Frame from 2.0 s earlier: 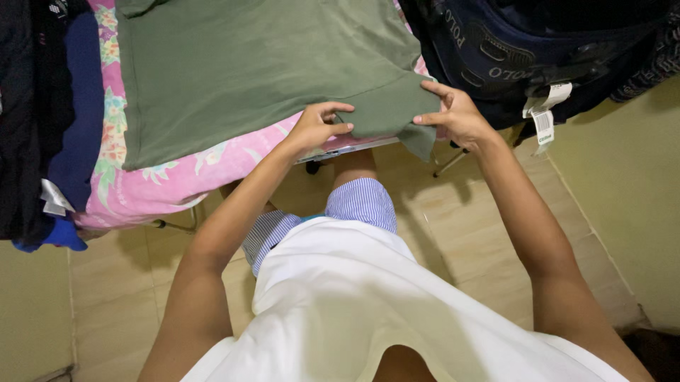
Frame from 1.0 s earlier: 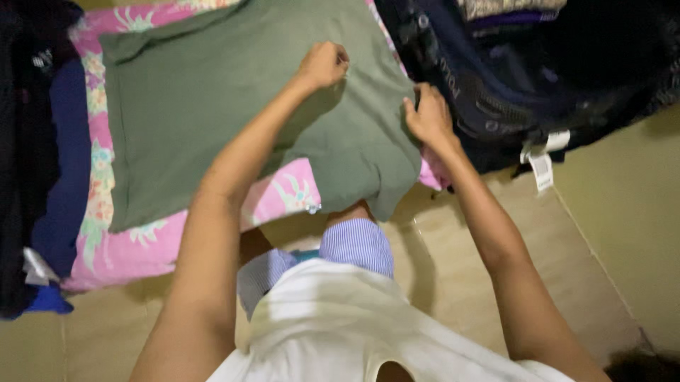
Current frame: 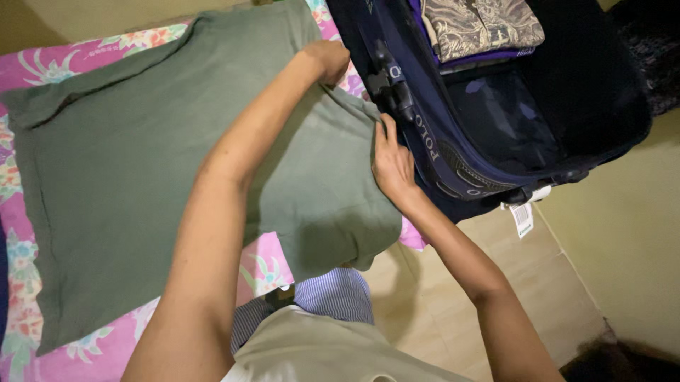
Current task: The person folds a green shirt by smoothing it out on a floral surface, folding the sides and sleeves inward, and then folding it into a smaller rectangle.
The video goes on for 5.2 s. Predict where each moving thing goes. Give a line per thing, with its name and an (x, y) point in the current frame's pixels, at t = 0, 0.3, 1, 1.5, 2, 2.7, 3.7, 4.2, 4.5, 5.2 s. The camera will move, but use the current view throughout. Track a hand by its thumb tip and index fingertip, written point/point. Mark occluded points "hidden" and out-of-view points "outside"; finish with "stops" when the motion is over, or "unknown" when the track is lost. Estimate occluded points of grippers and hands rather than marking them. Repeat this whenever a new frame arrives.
green shirt: (202, 159) (198, 164) (200, 148) (196, 160) (201, 165) (218, 162) (224, 163) (225, 156) (222, 150) (219, 156)
left hand: (333, 76)/(333, 74) (353, 60)/(358, 49) (204, 192)/(192, 172) (72, 278)/(20, 273) (36, 302)/(33, 283) (76, 319)/(66, 307) (45, 95)/(36, 89) outside outside (79, 89)/(31, 61)
right hand: (382, 150)/(381, 122) (382, 152)/(386, 131) (370, 155)/(385, 147) (364, 168)/(374, 153) (398, 157)/(397, 151) (404, 174)/(409, 167) outside outside outside (139, 115)/(130, 74)

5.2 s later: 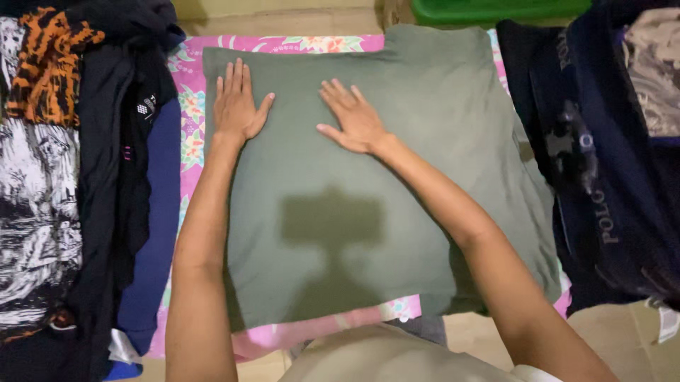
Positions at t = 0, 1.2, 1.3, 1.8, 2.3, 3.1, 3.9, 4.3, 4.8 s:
green shirt: (367, 180) (341, 170) (339, 171) (364, 174) (367, 163) (349, 177) stops
left hand: (272, 95)/(242, 64) (438, 149)/(432, 112) (435, 148)/(429, 113) (278, 132)/(251, 101) (263, 129)/(236, 99) (322, 107)/(304, 92) (499, 114)/(502, 115) (516, 110)/(522, 108) (509, 103)/(512, 100)
right hand: (319, 131)/(320, 93) (461, 111)/(489, 83) (462, 111)/(490, 82) (459, 106)/(485, 76) (302, 180)/(304, 143) (473, 176)/(495, 147) (485, 167)/(497, 155) stops

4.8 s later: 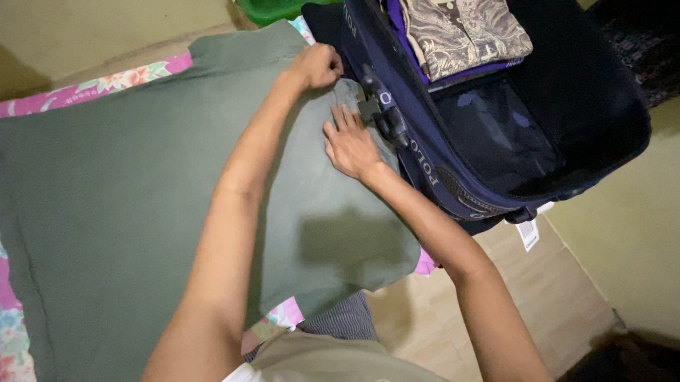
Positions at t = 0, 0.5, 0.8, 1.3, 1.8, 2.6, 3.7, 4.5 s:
green shirt: (197, 196) (196, 195) (195, 197) (193, 201) (188, 197) (188, 197) (203, 201) (216, 205)
left hand: (333, 74)/(337, 70) (332, 79)/(333, 76) (335, 69)/(337, 66) (322, 69)/(326, 63) (313, 69)/(315, 64) (289, 39)/(296, 26) (298, 100)/(286, 67) (69, 206)/(20, 182)
right hand: (326, 143)/(330, 128) (326, 145)/(329, 128) (327, 147)/(330, 131) (339, 147)/(344, 125) (336, 144)/(350, 119) (340, 82)/(343, 65) (334, 95)/(334, 74) (308, 84)/(312, 64)

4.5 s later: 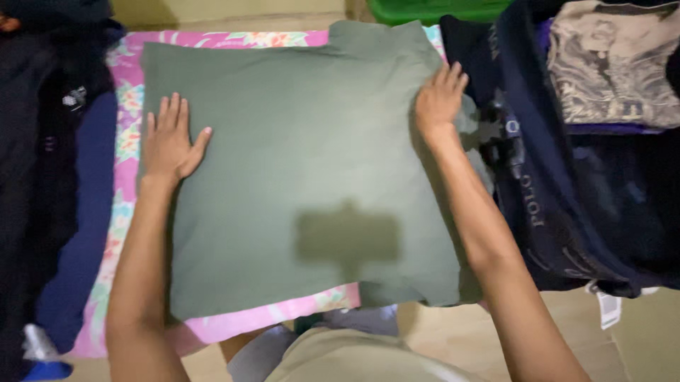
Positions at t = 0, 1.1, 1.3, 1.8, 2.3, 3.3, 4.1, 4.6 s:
green shirt: (313, 170) (302, 173) (305, 177) (314, 164) (308, 165) (309, 188) (305, 185) (310, 167)
left hand: (209, 130)/(180, 99) (208, 136)/(178, 106) (218, 140)/(192, 112) (317, 199)/(301, 162) (219, 227)/(189, 202) (372, 298)/(369, 286) (373, 248)/(372, 232) (374, 249)/(358, 204)
right hand: (427, 89)/(438, 72) (398, 157)/(418, 125) (416, 159)/(438, 133) (359, 189)/(368, 155) (430, 188)/(442, 164) (479, 261)/(499, 238) (478, 262)/(491, 253) (382, 195)/(394, 160)

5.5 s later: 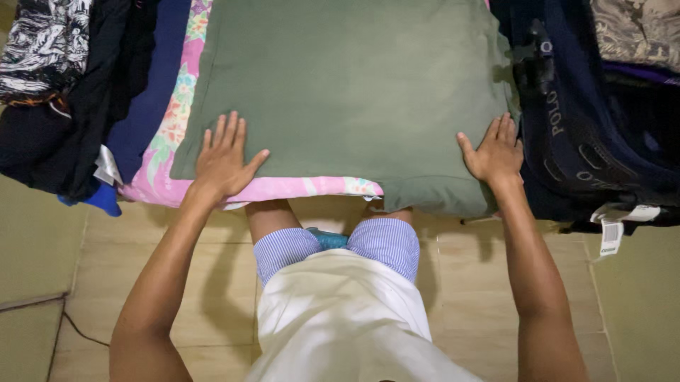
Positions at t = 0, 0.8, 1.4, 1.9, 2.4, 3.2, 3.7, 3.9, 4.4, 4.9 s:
green shirt: (351, 74) (347, 75) (351, 82) (346, 92) (355, 95) (351, 100) (350, 79) (348, 76) (343, 72) (346, 69)
left hand: (267, 152)/(241, 119) (313, 111)/(302, 76) (349, 99)/(333, 64) (381, 84)/(377, 47) (279, 30)/outside (274, 6)/outside (348, 67)/(339, 31) (312, 75)/(301, 39) (312, 113)/(294, 77) (336, 143)/(337, 109)
right hand: (461, 136)/(500, 117) (334, 100)/(342, 66) (451, 97)/(480, 70) (451, 102)/(481, 78) (441, 72)/(462, 59) (451, 28)/(476, 6) (356, 67)/(364, 39) (390, 77)/(402, 49) (404, 110)/(417, 84) (410, 136)/(421, 108)

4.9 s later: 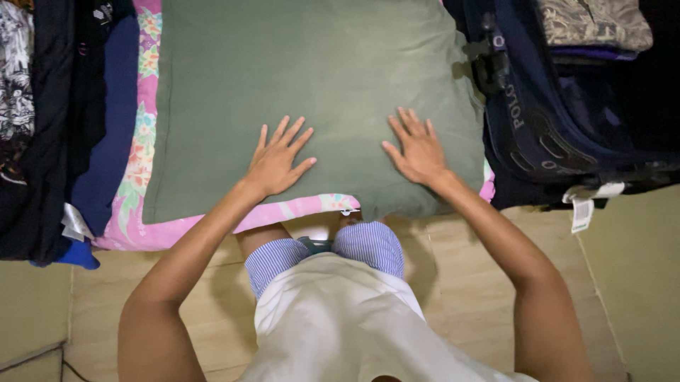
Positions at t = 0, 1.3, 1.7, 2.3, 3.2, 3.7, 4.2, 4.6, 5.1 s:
green shirt: (313, 90) (343, 118) (342, 119) (342, 117) (337, 118) (326, 105) (343, 115) (340, 117) (320, 117)
left hand: (313, 163)/(310, 130) (392, 227)/(389, 218) (385, 223)/(389, 217) (394, 219)/(395, 215) (395, 204)/(399, 198) (378, 164)/(379, 158) (398, 202)/(396, 193) (393, 222)/(400, 212) (394, 215)/(390, 209)
right hand: (385, 146)/(391, 117) (505, 235)/(504, 225) (480, 235)/(487, 221) (483, 218)/(484, 213) (494, 200)/(493, 193) (484, 156)/(485, 151) (498, 201)/(506, 199) (468, 223)/(473, 213) (454, 207)/(462, 210)

